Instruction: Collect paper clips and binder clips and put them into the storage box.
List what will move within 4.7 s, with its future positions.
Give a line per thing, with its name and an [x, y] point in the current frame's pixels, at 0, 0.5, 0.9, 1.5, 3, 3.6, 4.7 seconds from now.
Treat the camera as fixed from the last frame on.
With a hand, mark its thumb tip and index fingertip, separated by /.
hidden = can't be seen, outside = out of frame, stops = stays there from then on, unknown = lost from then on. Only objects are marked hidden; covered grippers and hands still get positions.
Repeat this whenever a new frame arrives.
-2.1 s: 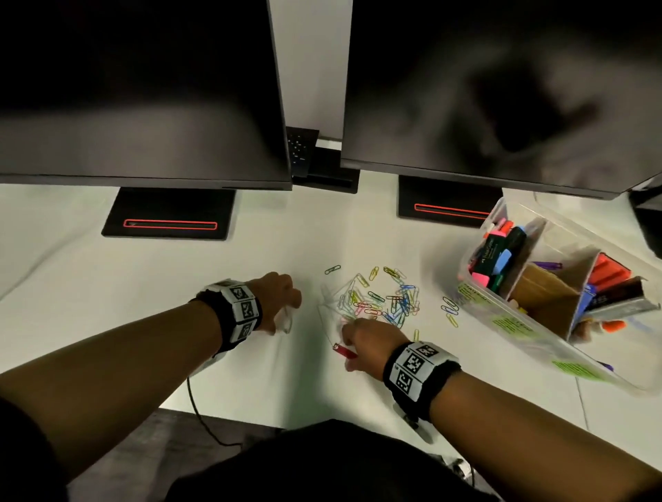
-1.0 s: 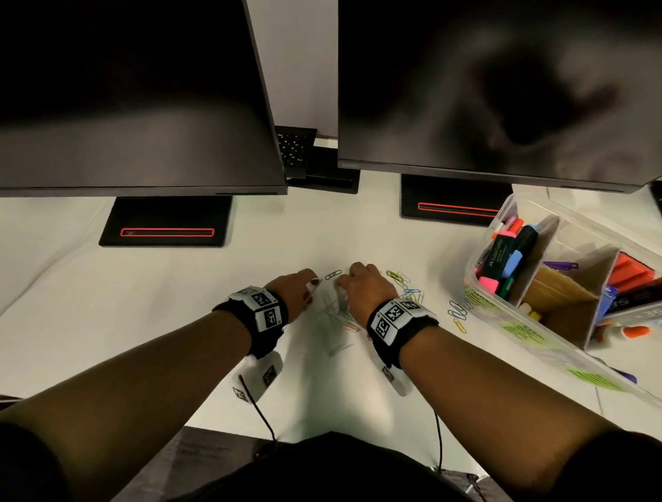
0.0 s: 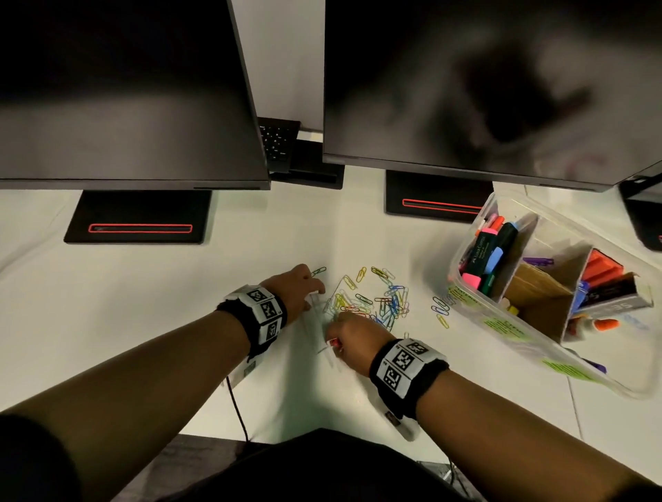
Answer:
bunch of red and white clips: [332, 344] [387, 305] [454, 275] [602, 258] [564, 268] [529, 263] [529, 263]
long white clip: [312, 300] [331, 286] [347, 275] [364, 278] [588, 203] hidden hidden
left hand: [307, 302]/[321, 289] [307, 300]/[311, 295] [334, 273]/[334, 268] [358, 277]/[351, 280] [588, 219]/[573, 221] [542, 240]/[565, 232] [343, 320]/[334, 272]
right hand: [335, 343]/[328, 339] [366, 312]/[369, 312] [426, 277]/[436, 284] [582, 254]/[592, 262] [594, 289]/[602, 277] [578, 277]/[585, 267] [401, 315]/[406, 297]

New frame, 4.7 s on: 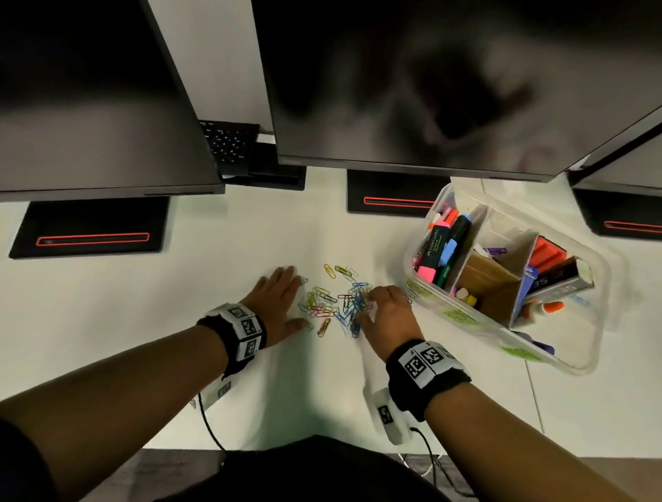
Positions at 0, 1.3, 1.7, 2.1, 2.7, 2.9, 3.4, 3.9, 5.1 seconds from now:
large bunch of colored paper clips: [336, 304] [336, 312] [340, 305] [401, 242] [505, 230] [486, 253] stops
left hand: [308, 320]/[297, 273] [330, 337]/[332, 284] [339, 302]/[342, 296] [414, 241]/[414, 234] [509, 231]/[515, 214] [482, 221]/[499, 216] [348, 282]/[348, 263] [325, 329]/[332, 292] [341, 302]/[337, 305]
right hand: [363, 311]/[369, 294] [344, 344]/[352, 285] [352, 304]/[347, 298] [421, 248]/[413, 243] [518, 234]/[520, 224] [519, 239]/[514, 222] [370, 312]/[367, 296] [348, 344]/[363, 299] [349, 302]/[346, 299]

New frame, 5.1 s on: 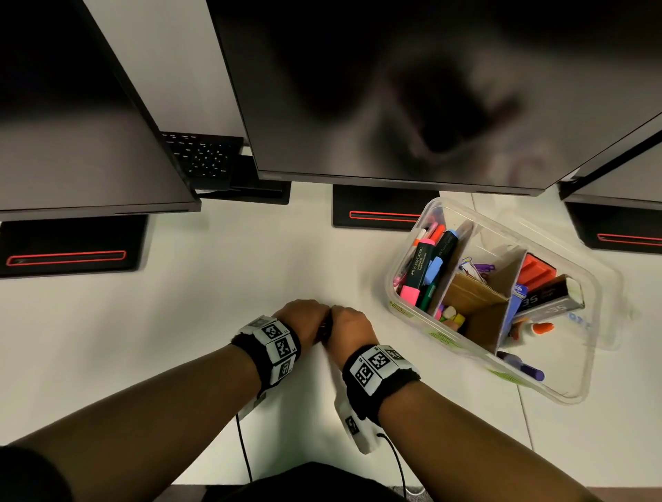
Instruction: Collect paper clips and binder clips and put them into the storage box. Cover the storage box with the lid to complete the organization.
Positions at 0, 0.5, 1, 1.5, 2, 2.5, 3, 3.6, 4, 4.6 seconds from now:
clear plastic storage box: [489, 298] [489, 298] [489, 298] [489, 298] [489, 298] [489, 298] [489, 298] [488, 296] [490, 297] [433, 295]
clear lid with pink handle: [559, 269] [559, 269] [559, 269] [559, 269] [559, 269] [559, 269] [559, 269] [559, 269] [542, 267] [540, 277]
small bunch of colored paper clips: [325, 327] [354, 293] [503, 248] [471, 268] stops
yellow-green paper clip: hidden [327, 329] [327, 329] [327, 329] [327, 329] [348, 309] [374, 284] hidden hidden hidden
left hand: [324, 322]/[321, 324] [356, 295]/[353, 289] [509, 250]/[505, 239] [469, 254]/[479, 240] [332, 296]/[333, 288] [326, 321]/[326, 319] [369, 277]/[371, 277] [455, 238]/[471, 228] [411, 257]/[425, 238] [334, 268]/[361, 242]
right hand: [332, 322]/[330, 318] [361, 300]/[360, 296] [504, 260]/[510, 258] [508, 265]/[496, 255] [368, 305]/[356, 301] [341, 329]/[341, 329] [406, 297]/[399, 296] [544, 264]/[543, 254] [583, 308]/[585, 303] [554, 314]/[552, 301]

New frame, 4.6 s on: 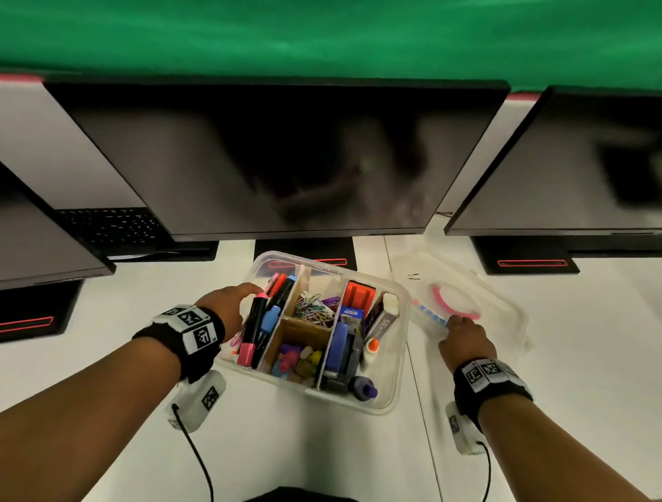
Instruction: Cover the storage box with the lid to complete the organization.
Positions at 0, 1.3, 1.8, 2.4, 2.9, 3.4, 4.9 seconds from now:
clear plastic storage box: [316, 329] [241, 356] [241, 356] [264, 340] [271, 339] [260, 346] [239, 352]
clear lid with pink handle: [460, 305] [286, 332] [298, 331] [305, 314] [307, 318] [295, 322] [270, 332]
left hand: [231, 314]/[260, 288] [186, 305]/[178, 304] [199, 297]/[199, 295] [202, 285]/[211, 275] [213, 293]/[206, 274] [190, 297]/[192, 285] [253, 316]/[259, 262]
right hand: [450, 337]/[451, 326] [307, 292]/[318, 279] [334, 323]/[364, 330] [358, 322]/[378, 297] [361, 340]/[383, 313] [361, 344]/[371, 335] [236, 428]/[250, 361]

